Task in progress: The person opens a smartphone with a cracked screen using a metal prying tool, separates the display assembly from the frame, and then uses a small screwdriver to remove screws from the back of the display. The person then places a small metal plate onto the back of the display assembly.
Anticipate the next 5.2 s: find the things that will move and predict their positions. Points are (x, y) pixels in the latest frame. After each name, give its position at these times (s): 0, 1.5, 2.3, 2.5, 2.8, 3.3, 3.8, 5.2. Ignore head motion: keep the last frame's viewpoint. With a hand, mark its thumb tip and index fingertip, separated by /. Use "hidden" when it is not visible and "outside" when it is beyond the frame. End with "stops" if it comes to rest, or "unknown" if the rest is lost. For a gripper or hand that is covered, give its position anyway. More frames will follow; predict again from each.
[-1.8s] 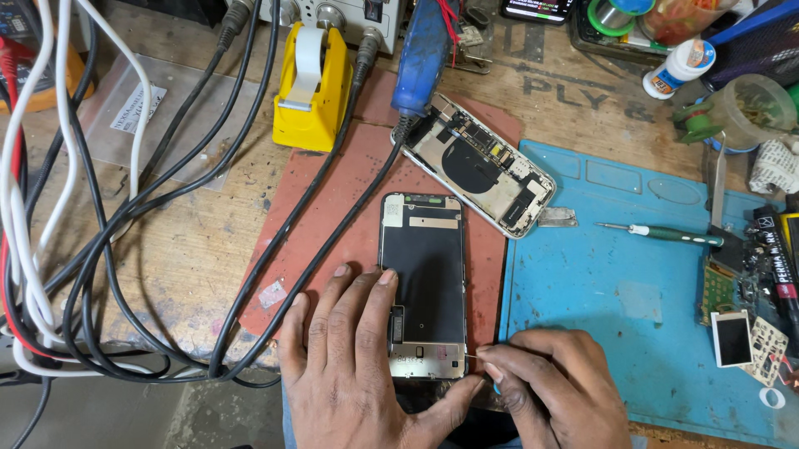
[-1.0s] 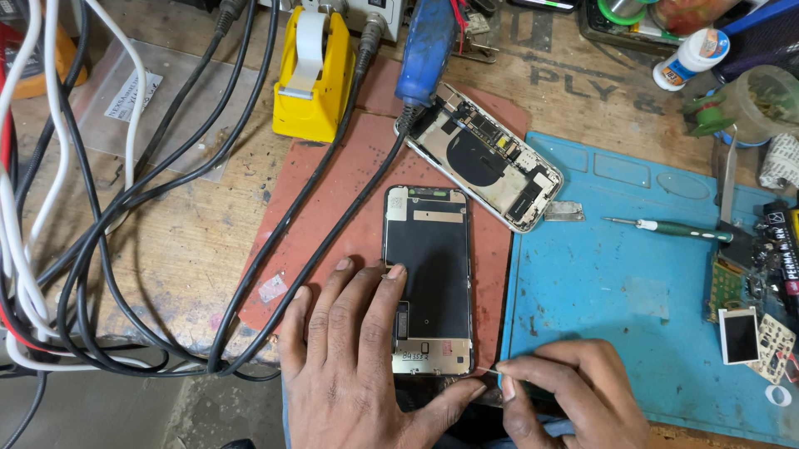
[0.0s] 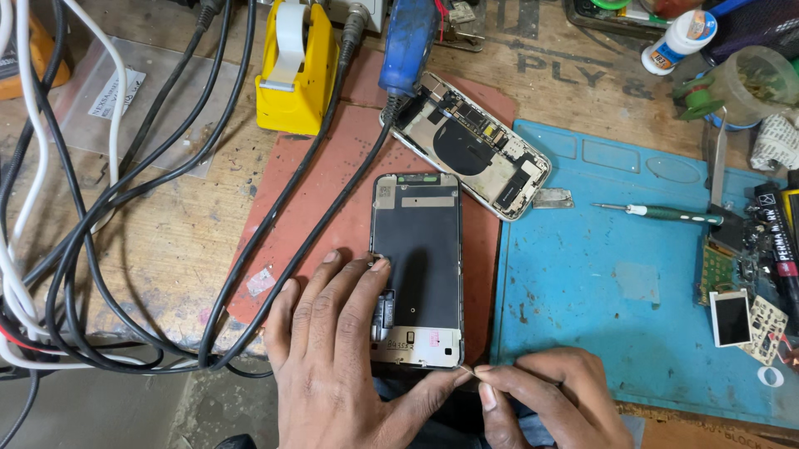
black phone display assembly: (417, 269) (409, 261) (417, 262) (422, 259) (431, 284) (434, 294) (427, 293) (422, 283)
thin metal needle tool: (469, 370) (563, 280) (531, 267) stops
left hand: (461, 375)/(374, 268) (458, 386)/(363, 272) (433, 367)/(366, 271) (451, 376)/(369, 275) (470, 384)/(401, 285) (484, 384)/(471, 337) (493, 382)/(468, 346) (492, 355)/(474, 336)
right hand: (488, 390)/(488, 370) (570, 310)/(584, 298) (427, 367)/(448, 320) (443, 349)/(459, 312) (496, 358)/(499, 322) (521, 370)/(504, 332) (524, 370)/(495, 334) (523, 373)/(508, 333)

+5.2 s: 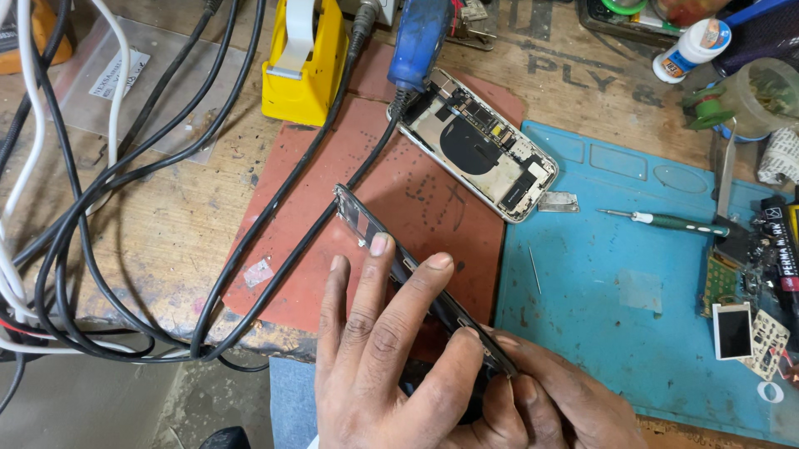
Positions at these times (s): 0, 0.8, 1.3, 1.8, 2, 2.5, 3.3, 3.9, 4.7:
black phone display assembly: (422, 282) (420, 284) (420, 299) (410, 312) (410, 314) (433, 285) (461, 254) (379, 255) (378, 277)
left hand: (491, 357)/(474, 337) (466, 352)/(453, 342) (468, 367)/(430, 352) (491, 381)/(429, 355) (480, 368)/(415, 359) (439, 365)/(423, 263) (247, 295)/(270, 172) (274, 275)/(425, 225) (261, 320)/(415, 224)
right hand: (519, 378)/(505, 337) (512, 381)/(502, 340) (513, 369)/(483, 346) (508, 376)/(484, 341) (509, 378)/(492, 345) (515, 359)/(521, 331) (562, 329)/(559, 289) (429, 352)/(435, 316) (406, 397)/(414, 383)

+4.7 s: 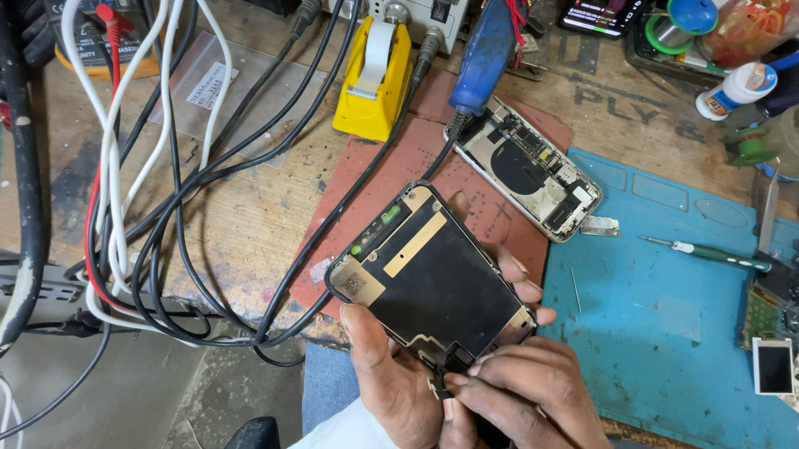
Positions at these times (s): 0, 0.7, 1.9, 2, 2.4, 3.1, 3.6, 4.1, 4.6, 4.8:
black phone display assembly: (432, 282) (444, 285) (442, 260) (439, 259) (440, 253) (457, 253) (465, 256) (472, 266) (474, 266) (480, 272)
left hand: (329, 310)/(469, 236) (348, 327)/(501, 255) (363, 270)/(481, 241) (363, 272)/(478, 242) (452, 351)/(488, 242) (450, 286)/(513, 245) (465, 284)/(526, 254) (407, 255)/(528, 248) (385, 260)/(503, 221) (394, 263)/(508, 236)
right hand: (449, 398)/(459, 384) (475, 368)/(479, 356) (460, 374)/(469, 360) (451, 377)/(460, 364) (475, 374)/(461, 356) (500, 356)/(536, 327) (504, 353)/(572, 329) (539, 342)/(584, 321) (577, 320)/(578, 311) (566, 310)/(574, 292)

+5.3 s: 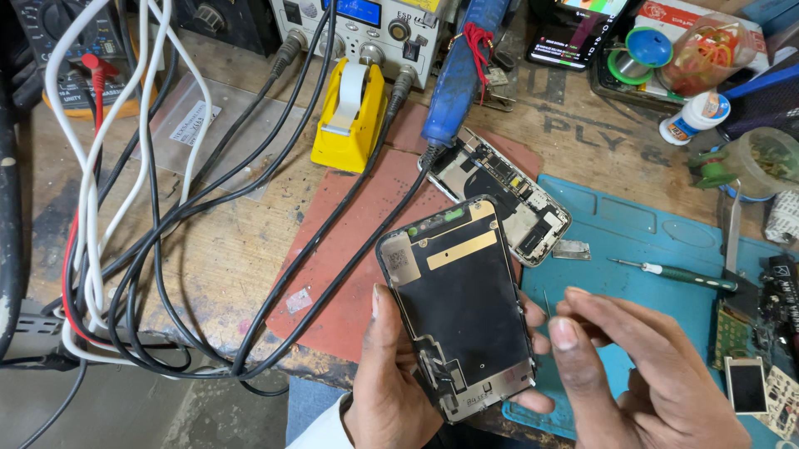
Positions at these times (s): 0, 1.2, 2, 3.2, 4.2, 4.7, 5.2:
black phone display assembly: (458, 306) (452, 316) (440, 306) (433, 297) (425, 288) (401, 295) (420, 326)
small flat metal blade plate: (571, 249) (571, 249) (570, 253) (618, 369) (582, 368) (593, 337) (575, 335)
left hand: (368, 286)/(503, 264) (359, 273)/(502, 259) (338, 278)/(471, 250) (343, 271)/(470, 255) (338, 275)/(455, 251) (412, 340)/(392, 230) (370, 365)/(420, 332)
right hand: (567, 330)/(586, 297) (613, 316)/(611, 286) (585, 269)/(607, 190) (608, 380)/(625, 348) (573, 374)/(587, 353) (579, 378)/(580, 345) (556, 365)/(560, 345)

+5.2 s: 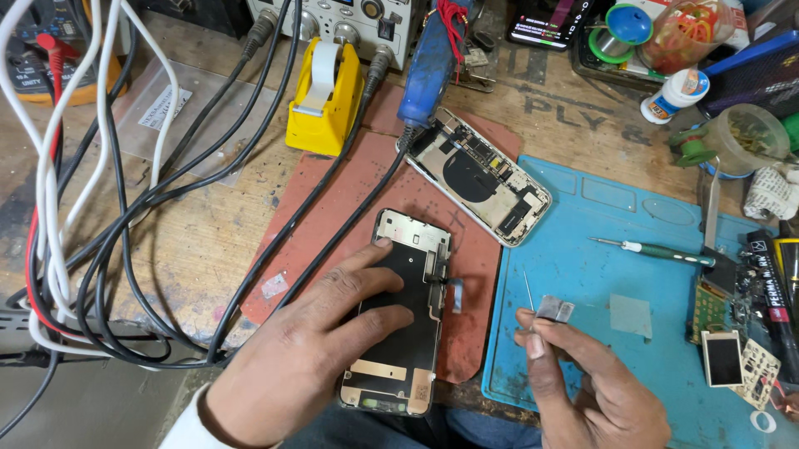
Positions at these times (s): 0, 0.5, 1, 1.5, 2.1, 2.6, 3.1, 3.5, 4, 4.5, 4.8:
black phone display assembly: (399, 309) (399, 314) (399, 315) (400, 315) (443, 342) (431, 349) (395, 313) (387, 315) (396, 312) (415, 326) (435, 304)
small flat metal blade plate: (553, 313) (540, 322) (535, 323) (406, 404) (529, 437) (554, 332) (472, 304) (402, 297) (447, 274) (444, 276) (437, 292)
left hand: (351, 350)/(399, 315) (358, 351)/(403, 297) (403, 358)/(448, 295) (392, 331)/(423, 286) (420, 378)/(431, 288) (400, 412)/(401, 303) (414, 367)/(374, 289) (410, 365)/(374, 291) (428, 360)/(375, 289) (426, 432)/(387, 313) (459, 411)/(399, 303)
right hand: (538, 346)/(542, 325) (533, 347)/(546, 341) (529, 355)/(539, 344) (394, 423)/(388, 410) (502, 434)/(484, 410) (526, 353)/(538, 333) (474, 327)/(485, 313) (417, 303)/(418, 282) (463, 298)/(462, 273) (452, 296)/(469, 270) (453, 307)/(461, 282)

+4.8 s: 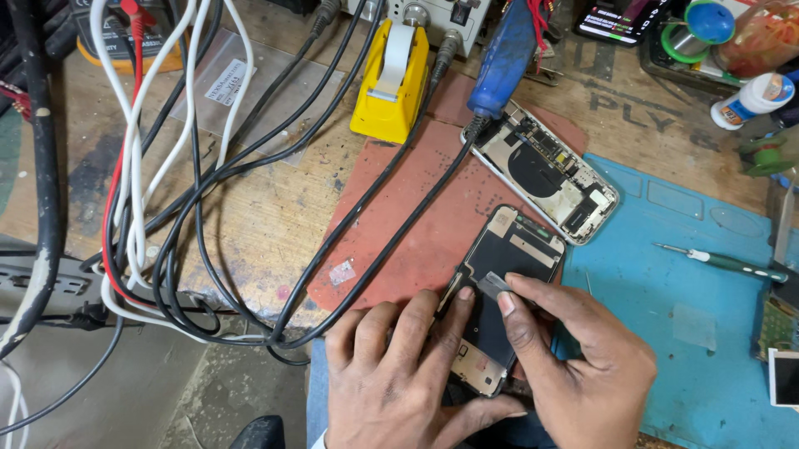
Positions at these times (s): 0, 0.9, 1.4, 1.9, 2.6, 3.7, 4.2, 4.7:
left hand: (513, 409)/(457, 295) (522, 397)/(455, 299) (523, 389)/(457, 297) (521, 387)/(457, 298) (522, 385)/(458, 295) (518, 380)/(459, 293) stops
right hand: (509, 304)/(520, 279) (496, 298)/(503, 271) stops

